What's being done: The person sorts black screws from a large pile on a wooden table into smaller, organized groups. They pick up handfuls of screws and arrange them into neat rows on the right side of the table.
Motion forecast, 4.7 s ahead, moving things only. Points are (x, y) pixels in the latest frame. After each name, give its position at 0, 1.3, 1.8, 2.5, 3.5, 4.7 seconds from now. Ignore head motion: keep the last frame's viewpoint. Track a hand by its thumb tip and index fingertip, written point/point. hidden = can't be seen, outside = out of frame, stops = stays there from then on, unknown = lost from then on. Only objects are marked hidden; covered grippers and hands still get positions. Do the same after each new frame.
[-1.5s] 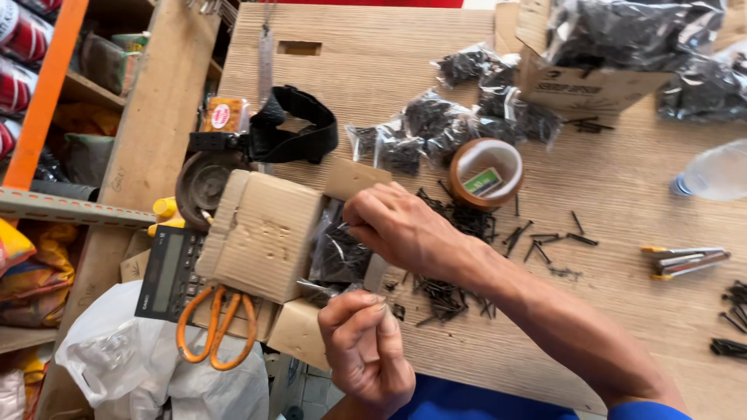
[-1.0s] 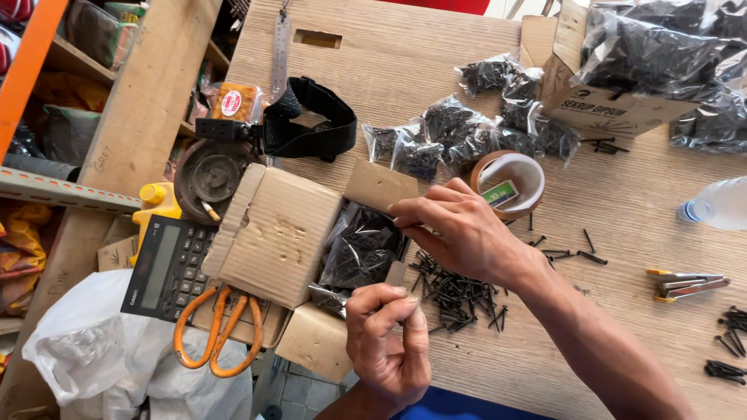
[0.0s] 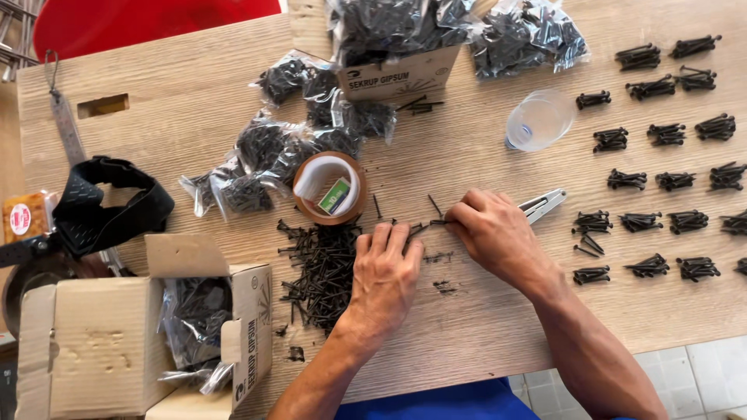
bunch of black screws: (441, 222) (447, 215) (434, 234) (440, 250) (445, 208) (449, 192)
left hand: (414, 250)/(417, 248) (420, 253)/(433, 242) (416, 254)/(428, 246) (426, 257)/(434, 238) (401, 239)/(397, 232) (396, 264)/(388, 248)
right hand: (450, 226)/(454, 222) (452, 224)/(445, 207) (443, 234)/(437, 231) (445, 262)/(442, 244) (453, 213)/(450, 211) (421, 244)/(414, 228)

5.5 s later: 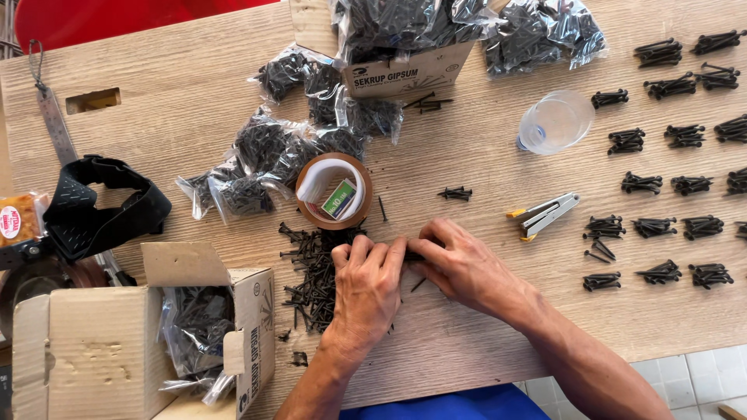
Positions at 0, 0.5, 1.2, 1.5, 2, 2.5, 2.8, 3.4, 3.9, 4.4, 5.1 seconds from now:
clear plastic cup: (554, 123) (554, 123) (554, 123) (554, 123) (554, 123) (421, 141) stops
silver and yellow stapler: (545, 215) (545, 215) (545, 215) (545, 215) (545, 215) (545, 215) (545, 215) (545, 215) (545, 215) (545, 215) (404, 212)
bunch of black screws: (455, 194) (455, 194) (451, 213) (452, 215) (457, 216) (449, 217) (453, 215) (482, 180) (546, 105) (548, 105) (554, 103)
left hand: (398, 260)/(405, 240) (406, 255)/(410, 235) (423, 255)/(418, 229) (437, 221)/(437, 203) (450, 235)/(449, 193) (447, 229)/(438, 207) (445, 232)/(437, 212) (463, 201)/(470, 189) (516, 123)/(536, 102) (530, 122)/(541, 87) (497, 212)/(506, 174)
right hand: (413, 264)/(408, 250) (429, 246)/(424, 243) (455, 226)/(448, 184) (455, 228)/(447, 204) (520, 166)/(552, 120) (429, 171)/(432, 162) (466, 196)/(465, 165) (489, 189)/(488, 186) (544, 118)/(546, 105) (558, 133)/(563, 111) (484, 233)/(478, 229)

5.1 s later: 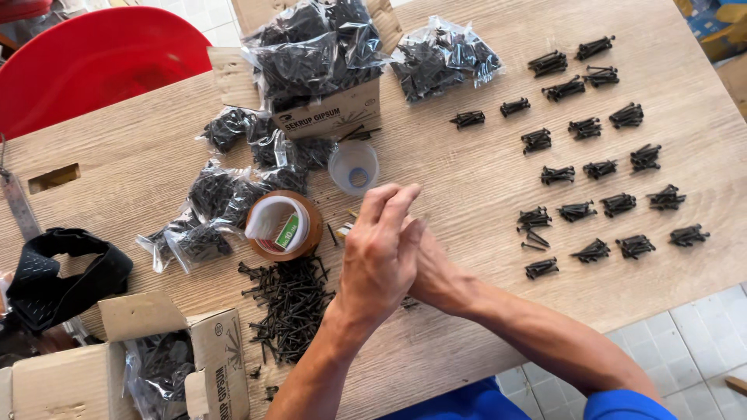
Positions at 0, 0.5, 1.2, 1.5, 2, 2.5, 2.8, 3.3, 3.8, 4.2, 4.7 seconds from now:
bunch of black screws: (533, 218) (533, 218) (522, 217) (522, 221) (522, 222) (513, 210) (512, 206) (509, 198) (507, 193) (503, 189) (494, 183)
left hand: (421, 220)/(419, 186) (495, 235)/(492, 212) (514, 229)/(524, 185) (514, 240)/(523, 185) (510, 239)/(517, 208) (493, 213)/(502, 187) (489, 206)/(504, 182) (493, 205)/(498, 200) (501, 205)/(501, 197) (490, 200)/(495, 195) (490, 200)/(493, 168)
right hand: (433, 242)/(428, 240) (548, 241)/(541, 214) (524, 229)/(529, 216) (523, 234)/(526, 213) (521, 214)/(524, 210) (514, 200)/(513, 193) (513, 196)/(514, 190) (512, 195)/(512, 189) (512, 198)/(510, 187) (538, 227)/(532, 214) (531, 230)/(532, 216)

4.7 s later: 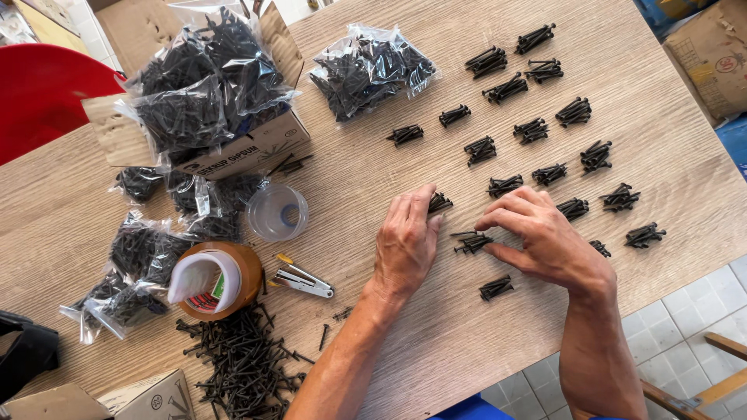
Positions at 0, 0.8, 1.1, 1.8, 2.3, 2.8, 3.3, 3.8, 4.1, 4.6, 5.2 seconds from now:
bunch of black screws: (438, 203) (437, 169) stops
bunch of black screws: (472, 241) (472, 241) (472, 241) (471, 242) (471, 242) (469, 241) (468, 237) (466, 231) (464, 222) (463, 218) (436, 183)
left hand: (439, 218)/(435, 185) (436, 185)/(433, 145) (437, 188)/(435, 160) (461, 259)/(469, 231) (459, 261)/(471, 209) (457, 261)/(468, 207) (457, 260)/(468, 205) (448, 250)/(467, 204) (454, 243)/(471, 196) (453, 234)/(467, 189) (436, 201)/(433, 138)
right hand: (483, 247)/(482, 232) (487, 239)/(487, 227) (489, 238)/(489, 227) (491, 252)/(492, 252) (488, 255)/(492, 254) (486, 249)/(485, 246) (488, 250)/(488, 250) (486, 246)/(480, 246) (480, 235)/(476, 238) (468, 221)/(469, 211) (442, 190)/(445, 177)

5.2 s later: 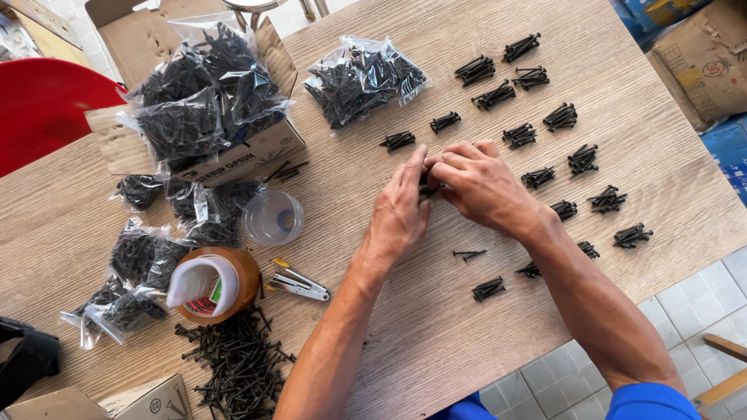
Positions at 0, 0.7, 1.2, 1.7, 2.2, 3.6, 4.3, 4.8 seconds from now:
bunch of black screws: (488, 288) (488, 288) (488, 288) (486, 289) (483, 283) (478, 264) (478, 261) (451, 230)
left hand: (428, 206)/(424, 144) (427, 197)/(424, 146) (465, 269)/(467, 250) (471, 279)/(476, 266) (469, 293)/(481, 259) (464, 283)/(478, 234) (463, 277)/(475, 233) (446, 241)/(453, 202)
right hand: (434, 194)/(436, 182) (434, 188)/(437, 175) (497, 294)/(486, 279) (498, 298)/(493, 288) (495, 292)/(488, 283) (495, 294)/(494, 282) (485, 282)/(483, 278) (460, 226)/(463, 231)

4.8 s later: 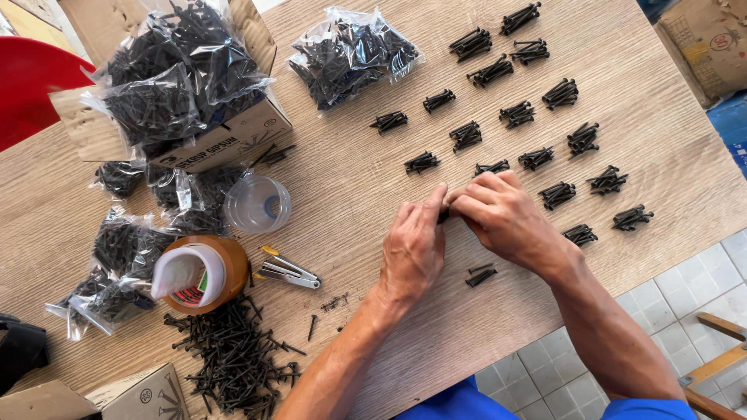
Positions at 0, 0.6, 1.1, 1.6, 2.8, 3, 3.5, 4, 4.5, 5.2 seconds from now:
small bunch of black screws: (481, 274) (481, 274) (482, 274) (391, 356) (328, 393) (328, 370) (342, 364) (449, 254) (454, 232) (439, 213)
left hand: (439, 226)/(446, 184) (437, 226)/(435, 183) (466, 276)/(475, 275) (393, 349)/(397, 351) (331, 385)/(334, 383) (337, 379)/(316, 356) (334, 374)/(338, 353) (440, 266)/(438, 249) (449, 248)/(425, 201) (442, 226)/(436, 209)
right hand: (454, 209)/(457, 214) (490, 272)/(484, 259) (520, 266)/(514, 261) (352, 315)/(342, 314) (325, 329)/(320, 330) (336, 359)/(333, 346) (353, 361)/(342, 353) (458, 252)/(452, 249) (459, 236)/(447, 208) (447, 210)/(438, 203)

